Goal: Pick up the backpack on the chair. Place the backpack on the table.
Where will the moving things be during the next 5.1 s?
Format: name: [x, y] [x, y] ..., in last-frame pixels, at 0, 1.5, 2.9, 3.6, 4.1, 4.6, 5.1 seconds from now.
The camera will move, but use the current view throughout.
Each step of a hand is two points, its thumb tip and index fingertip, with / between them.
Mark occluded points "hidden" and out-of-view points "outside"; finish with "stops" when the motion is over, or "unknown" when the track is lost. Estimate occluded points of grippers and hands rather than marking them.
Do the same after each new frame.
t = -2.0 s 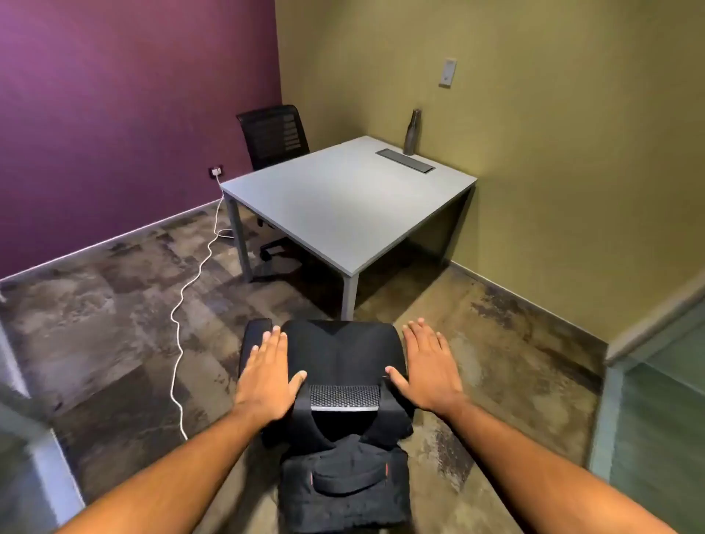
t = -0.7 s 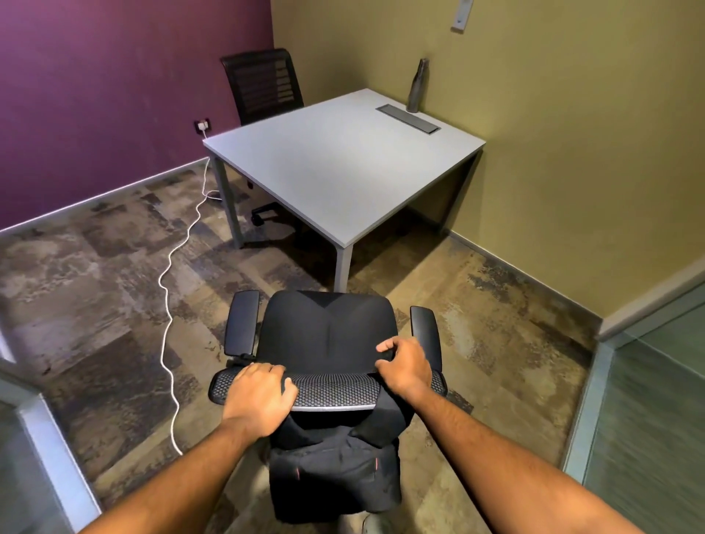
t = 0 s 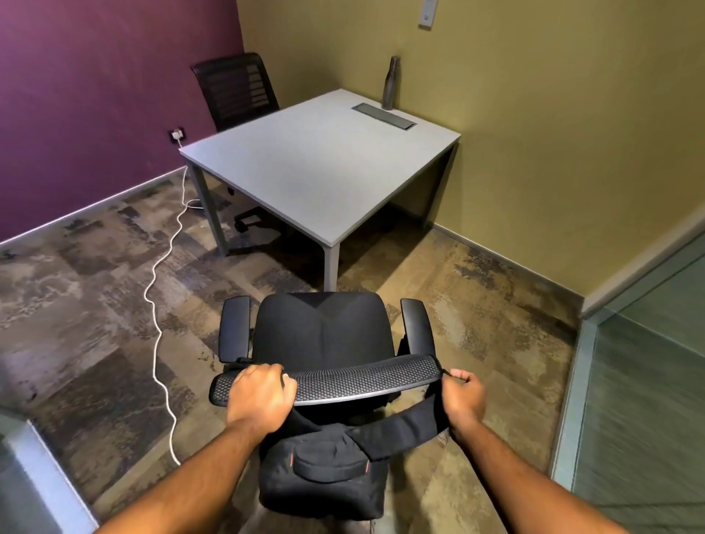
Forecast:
black Lenovo backpack: [324, 471] [307, 483] [331, 530] [469, 501] [534, 454] [554, 371] [556, 286]
left hand: [285, 379]/[277, 390] [277, 374]/[278, 374] [323, 515]/[314, 448] [458, 441]/[462, 410] [517, 396]/[526, 371] [542, 314]/[548, 302] [545, 244]/[547, 241]
right hand: [440, 376]/[446, 377] [304, 465]/[336, 476] [322, 525]/[347, 507] [508, 465]/[502, 441] [581, 421]/[582, 387] [600, 340]/[590, 332] [595, 258]/[587, 255]

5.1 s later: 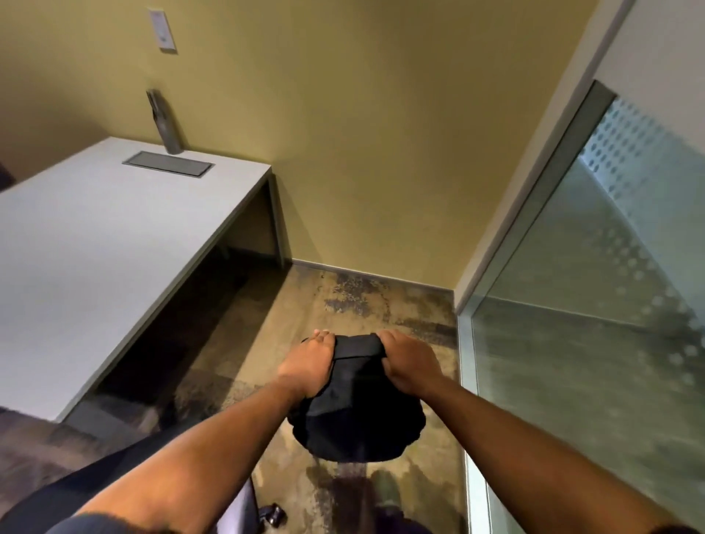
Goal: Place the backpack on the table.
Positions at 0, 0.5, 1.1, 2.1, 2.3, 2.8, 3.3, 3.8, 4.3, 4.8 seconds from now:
black Lenovo backpack: [357, 405] [345, 308] [300, 225] [240, 117] [226, 113] [203, 118] [208, 122] [212, 125] [212, 122] [217, 130]
left hand: [323, 355]/[330, 342] [318, 253]/[319, 249] [269, 160]/[267, 161] [204, 39]/[200, 44] [190, 37]/[188, 40] [174, 46]/[171, 50] [181, 49]/[184, 52] [199, 66]/[200, 60] [175, 63]/[177, 59] [154, 118]/[165, 139]
right hand: [385, 358]/[383, 344] [359, 251]/[355, 242] [308, 155]/[309, 159] [232, 38]/[242, 44] [217, 35]/[227, 43] [198, 47]/[208, 58] [204, 51]/[211, 57] [204, 52]/[201, 52] [202, 59]/[201, 57] [182, 78]/[177, 62]

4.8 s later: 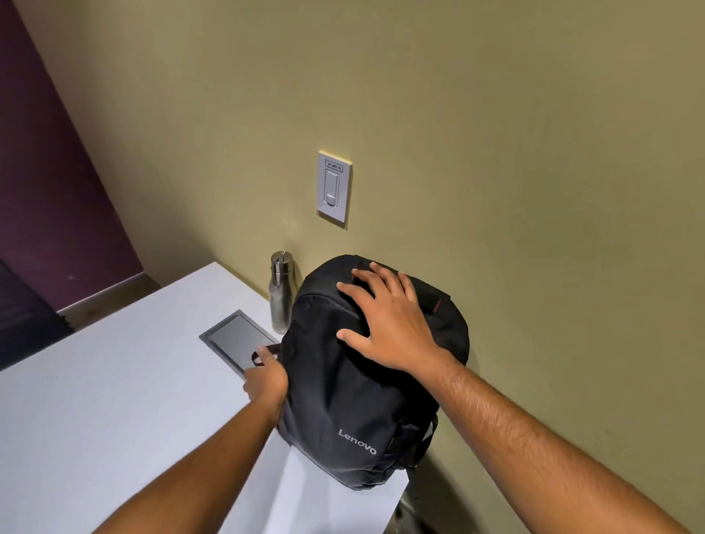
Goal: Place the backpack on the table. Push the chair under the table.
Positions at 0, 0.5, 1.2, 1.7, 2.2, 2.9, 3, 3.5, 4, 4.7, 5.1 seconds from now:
black Lenovo backpack: [366, 377] [369, 371] [377, 362] stops
left hand: [258, 347]/[265, 372] [292, 363]/[318, 405] [299, 355]/[317, 385] [308, 358]/[300, 369] [315, 422]/[280, 375] outside outside outside unknown
right hand: [339, 330]/[342, 282] [367, 321]/[370, 279] [379, 311]/[375, 276] [372, 354]/[380, 303] [362, 428]/[368, 364] outside/[395, 507] outside outside unknown

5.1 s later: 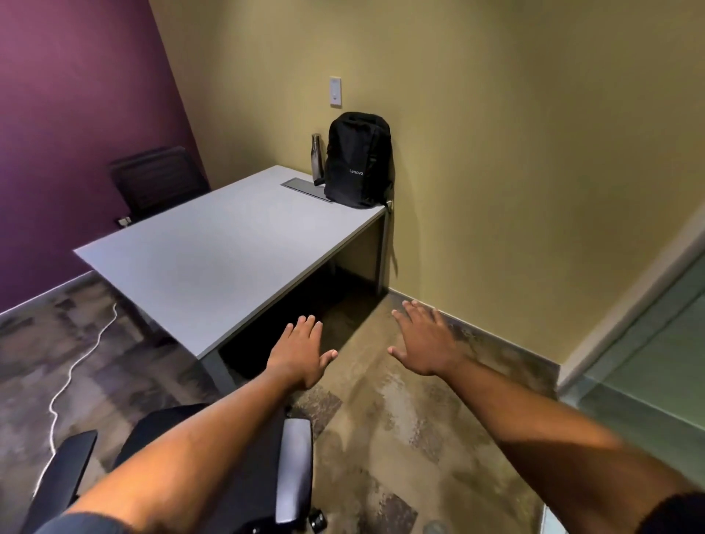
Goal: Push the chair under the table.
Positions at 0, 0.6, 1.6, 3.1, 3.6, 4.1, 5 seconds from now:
black mesh-back office chair: [226, 484] [226, 484] [186, 504] outside outside outside outside
left hand: [335, 349]/[318, 319] [270, 454]/[252, 406] outside outside outside outside outside
right hand: [388, 346]/[396, 306] [353, 448]/[367, 392] outside outside outside outside outside

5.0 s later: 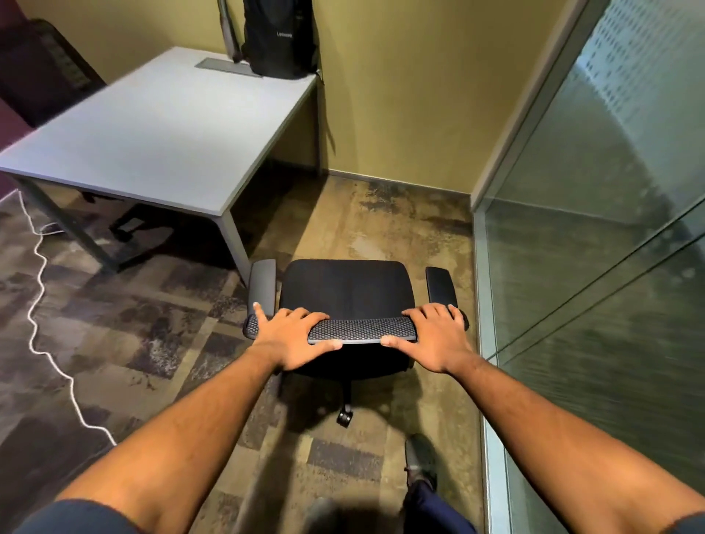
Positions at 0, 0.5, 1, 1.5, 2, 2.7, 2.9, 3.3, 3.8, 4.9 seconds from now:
black mesh-back office chair: [349, 322] [397, 276] [421, 233] [410, 187] [387, 154] [385, 119] [376, 112] [352, 101] [332, 91] [311, 78]
left hand: [341, 338]/[329, 316] [403, 287]/[370, 278] [432, 239]/[386, 245] [418, 190]/[374, 202] [403, 157]/[367, 169] [399, 115]/[369, 137] [391, 107]/[361, 128] [366, 94]/[339, 115] [341, 84]/[318, 106] [310, 71]/[288, 94]
right hand: [385, 337]/[404, 313] [435, 282]/[437, 266] [449, 236]/[448, 220] [433, 186]/[430, 175] [417, 150]/[411, 141] [404, 110]/[391, 104] [394, 102]/[381, 98] [368, 87]/[356, 85] [341, 76]/[328, 74] [319, 56]/[301, 74]

